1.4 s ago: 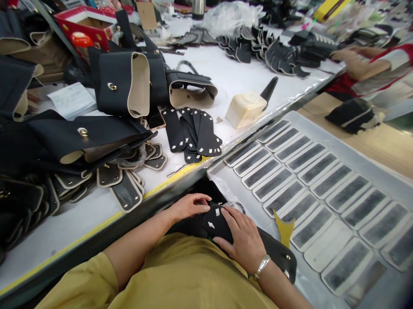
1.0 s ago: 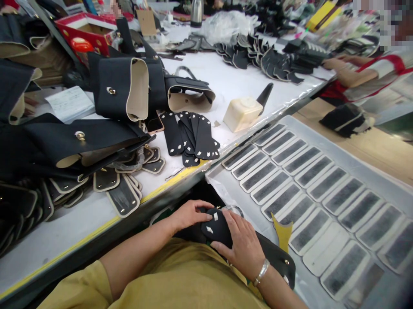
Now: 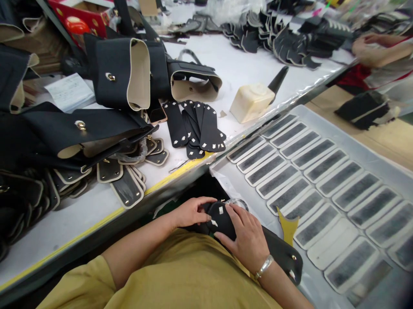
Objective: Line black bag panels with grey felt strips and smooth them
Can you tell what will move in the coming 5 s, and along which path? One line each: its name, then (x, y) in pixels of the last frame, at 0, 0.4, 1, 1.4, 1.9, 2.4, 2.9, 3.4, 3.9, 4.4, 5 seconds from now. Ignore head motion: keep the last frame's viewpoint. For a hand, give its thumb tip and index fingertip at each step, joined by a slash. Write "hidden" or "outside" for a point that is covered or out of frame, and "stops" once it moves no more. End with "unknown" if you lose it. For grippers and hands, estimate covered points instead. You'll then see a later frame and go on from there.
black bag with studded base panel: (240, 231) (240, 234) (243, 232) (243, 236) (250, 241) (252, 239) (244, 240) (255, 245) (265, 248) (264, 250) (269, 257)
left hand: (212, 221)/(217, 203) (213, 221)/(219, 204) (218, 208)/(222, 201) (217, 225)/(220, 203) (221, 229)/(223, 198) (226, 242)/(233, 222) (216, 240)/(230, 221) (236, 253)/(243, 235) (250, 256)/(259, 244) (282, 279)/(293, 268) (263, 271)/(275, 258)
right hand: (219, 232)/(225, 207) (218, 233)/(224, 208) (217, 231)/(224, 206) (217, 233)/(225, 207) (239, 248)/(245, 218) (241, 250)/(247, 219) (239, 250)/(238, 224) (265, 269)/(261, 244) (290, 286)/(294, 252) (327, 302)/(304, 257) (309, 280)/(298, 256)

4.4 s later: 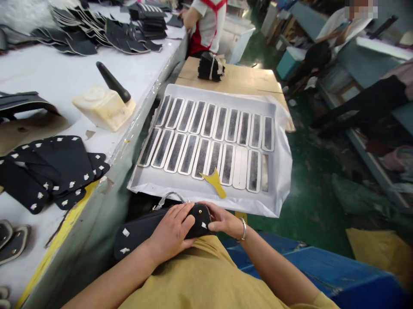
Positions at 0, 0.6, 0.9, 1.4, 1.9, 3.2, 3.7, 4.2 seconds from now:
black bag with studded base panel: (165, 230) (175, 229) (176, 229) (169, 234) (159, 229) (154, 242) (158, 248) (163, 250)
left hand: (193, 234)/(194, 219) (179, 243)/(178, 226) (172, 246)/(174, 226) (150, 254)/(155, 224) (139, 251)/(127, 213) (116, 241)/(122, 224) (139, 271)/(141, 255) (116, 262)/(115, 238)
right hand: (209, 226)/(198, 204) (204, 218)/(198, 206) (193, 240)/(187, 209) (185, 247)/(180, 213) (155, 228)/(170, 212) (144, 255)/(140, 236) (161, 266)/(150, 250) (205, 235)/(202, 215)

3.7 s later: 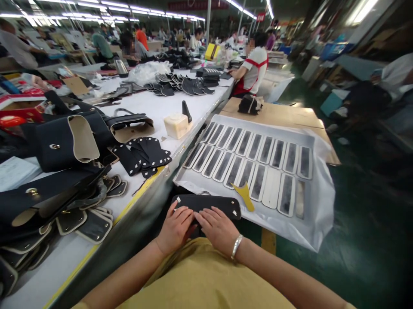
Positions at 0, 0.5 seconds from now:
left hand: (192, 222)/(195, 212) (178, 212)/(176, 200)
right hand: (205, 226)/(199, 213) (240, 215)/(238, 201)

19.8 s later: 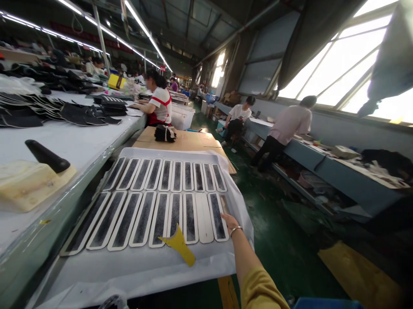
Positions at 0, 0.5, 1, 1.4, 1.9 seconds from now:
bag insert panel with grey strip: hidden (226, 211) (194, 211) hidden hidden

